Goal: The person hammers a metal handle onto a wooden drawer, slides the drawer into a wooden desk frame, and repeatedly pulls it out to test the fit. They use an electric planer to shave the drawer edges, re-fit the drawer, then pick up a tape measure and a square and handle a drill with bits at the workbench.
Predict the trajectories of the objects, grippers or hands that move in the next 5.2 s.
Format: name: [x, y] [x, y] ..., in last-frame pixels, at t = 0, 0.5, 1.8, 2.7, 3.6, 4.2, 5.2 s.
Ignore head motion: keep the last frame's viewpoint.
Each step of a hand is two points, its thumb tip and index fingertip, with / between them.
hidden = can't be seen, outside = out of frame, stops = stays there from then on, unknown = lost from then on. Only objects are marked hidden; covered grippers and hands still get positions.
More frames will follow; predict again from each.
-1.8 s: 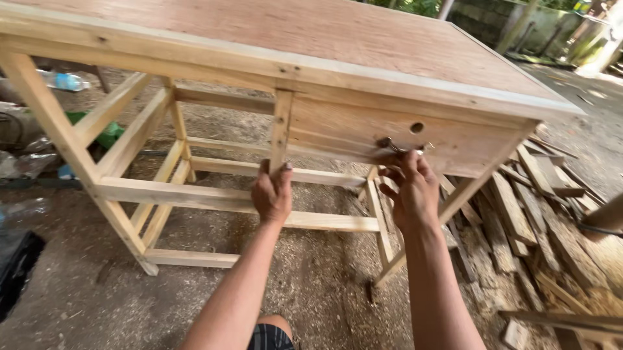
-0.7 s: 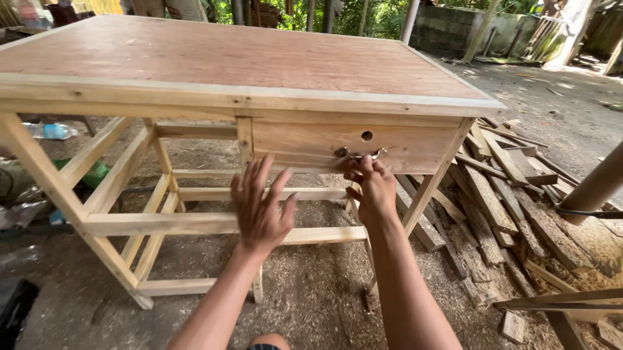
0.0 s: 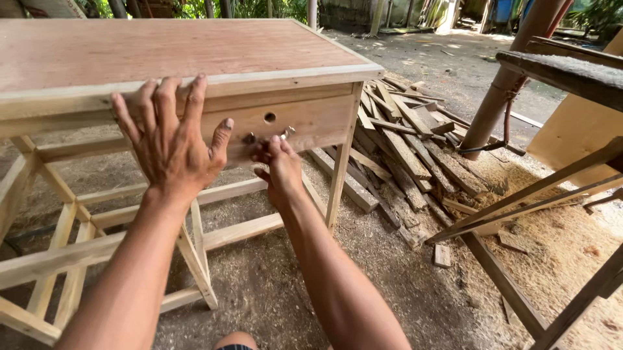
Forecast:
wooden drawer with metal handle: [258, 131] [262, 128] [273, 128] [285, 133] [309, 134] [312, 131] [301, 134]
left hand: [228, 123]/[195, 84] [231, 122]/[201, 81] [232, 104]/[214, 78] [240, 101]/[229, 74] [270, 103]/[246, 64] [281, 100]/[257, 58] [284, 134]/[249, 75]
right hand: [277, 138]/[265, 144] [280, 136]/[268, 148] [288, 139]/[275, 151] [303, 140]/[287, 155] [328, 142]/[314, 146] [331, 133]/[312, 138] [391, 126]/[414, 121]

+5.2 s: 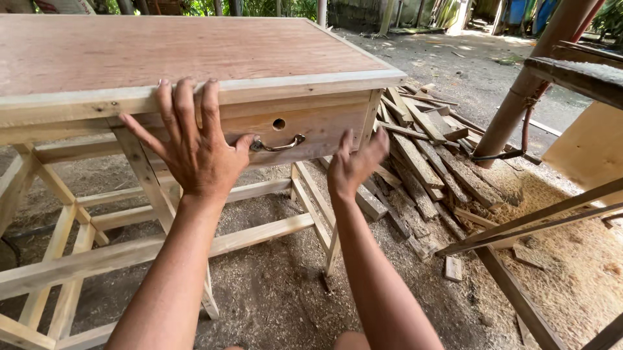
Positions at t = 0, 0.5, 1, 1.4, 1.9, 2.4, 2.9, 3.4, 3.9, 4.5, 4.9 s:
wooden drawer with metal handle: [263, 136] [273, 133] [286, 143] [288, 127] [270, 134] [269, 134] [270, 135] [280, 136] [287, 134] [300, 132] [286, 137]
left hand: [252, 135]/[209, 85] [256, 131]/[214, 73] [265, 98]/[231, 79] [264, 100]/[231, 76] [256, 135]/[218, 76] [252, 138]/[213, 91] [256, 128]/[214, 82] [267, 122]/[224, 80] [264, 116]/[235, 78] [274, 114]/[250, 76] [287, 120]/[233, 82]
right hand: [354, 131]/[381, 127] [287, 150]/[326, 138] [315, 144]/[300, 148] [308, 129]/[296, 138] [302, 143]/[283, 157] [292, 159]/[291, 153] [291, 147]/[278, 153] [299, 141]/[284, 153] [305, 141]/[294, 150] [237, 201]/[236, 185] [313, 157]/[346, 128]

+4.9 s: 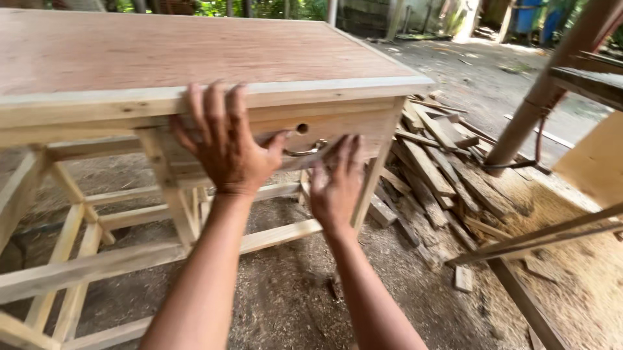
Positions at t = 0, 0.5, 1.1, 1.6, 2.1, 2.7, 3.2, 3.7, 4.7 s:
wooden drawer with metal handle: [287, 141] [286, 140] [284, 146] [292, 145] [290, 139] [287, 140] [295, 141] [289, 139] [316, 133]
left hand: [289, 125]/[235, 84] [283, 115]/[231, 79] [271, 101]/[229, 96] [258, 100]/[239, 94] [263, 97]/[244, 93] [260, 131]/[239, 88] [290, 120]/[240, 85] [262, 105]/[247, 93] [270, 126]/[252, 75]
right hand: [315, 162]/[349, 134] [313, 145]/[301, 155] [309, 153]/[299, 165] [318, 151]/[301, 161] [316, 144]/[302, 157] [323, 154]/[302, 166] [317, 149]/[294, 160] [315, 147]/[298, 159] [384, 144]/[381, 129]

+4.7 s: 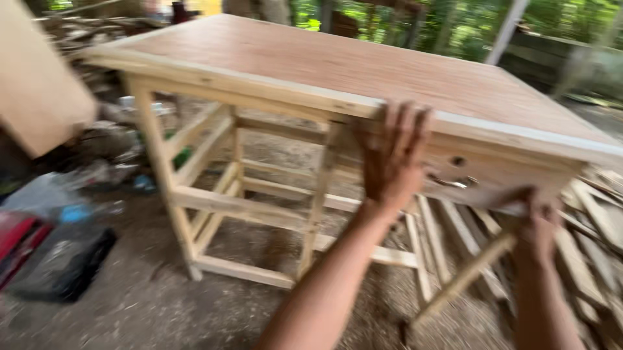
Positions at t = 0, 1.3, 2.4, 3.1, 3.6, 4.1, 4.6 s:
wooden drawer with metal handle: [448, 173] [411, 169] [417, 170] [439, 169] [443, 168] [430, 172] [425, 253]
left hand: [417, 153]/[425, 108] [438, 182]/[432, 183] [441, 208]/[453, 164] [436, 213]/[449, 166] [385, 198]/[385, 156] [382, 198]/[372, 165] [349, 225]/[323, 232]
right hand: [524, 210]/[527, 194] [522, 202]/[524, 190] [524, 209]/[512, 203] [533, 206]/[522, 201] [534, 204]/[528, 200] [463, 180]/[439, 187] outside/[463, 344]

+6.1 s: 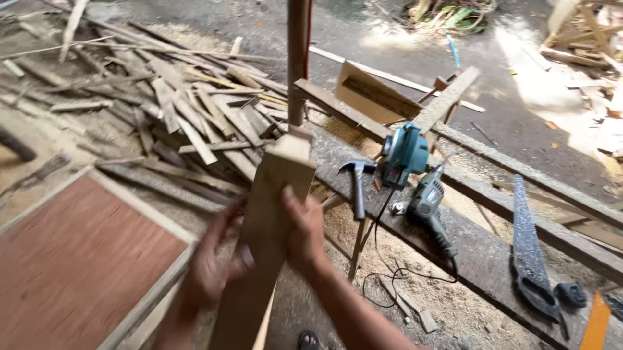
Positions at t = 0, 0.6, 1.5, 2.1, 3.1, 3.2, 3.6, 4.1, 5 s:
wooden drawer with metal handle: [261, 243] [269, 126] [312, 72] [347, 59] [376, 91] [376, 87] [368, 65] [361, 41] [355, 44]
teal electric planer: [402, 156] [402, 156] [402, 156] [396, 147] [402, 93] [402, 85] [400, 73] [394, 35] outside
left hand: [254, 254]/[240, 197] [283, 77]/[293, 78] outside/[339, 9] outside/[369, 3] [405, 24]/[405, 40] [403, 23]/[411, 37] [385, 19]/[389, 34] [335, 57]/[342, 76] [323, 60]/[325, 64]
right hand: [284, 197]/[269, 196] [338, 89]/[321, 86] [395, 80]/[394, 85] [393, 131]/[414, 135] [450, 71]/[422, 85] [451, 55]/[424, 75] [430, 40]/[422, 66] outside/[421, 26] outside

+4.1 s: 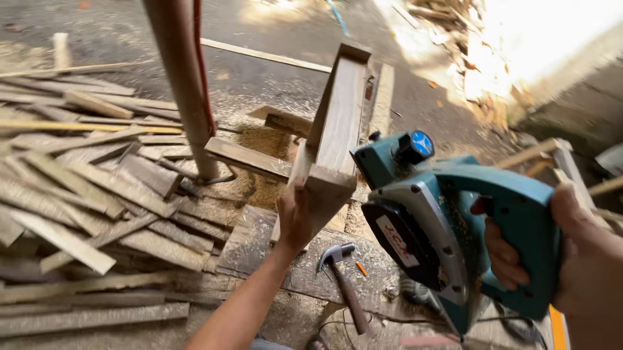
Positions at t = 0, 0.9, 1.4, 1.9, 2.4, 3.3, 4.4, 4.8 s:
wooden drawer with metal handle: [329, 146] [312, 136] [298, 153] [292, 164] [290, 170] [298, 152] [299, 154] [294, 161]
teal electric planer: [450, 233] [482, 202] [434, 201] [401, 194] [380, 195] [367, 147] [439, 214] [392, 198]
left hand: [306, 185]/[311, 190] [273, 168]/[274, 166] [271, 173]/[264, 170] [266, 174]/[286, 184] [265, 172]/[287, 181] [271, 171]/[285, 175] [275, 168]/[274, 168] [270, 169]/[289, 174]
right hand: [569, 183]/[478, 210] [518, 93]/[471, 144] [460, 85]/[428, 141] [417, 61]/[394, 124] [392, 49]/[374, 115] outside/[346, 67] [463, 85]/[428, 142] [416, 60]/[391, 120]

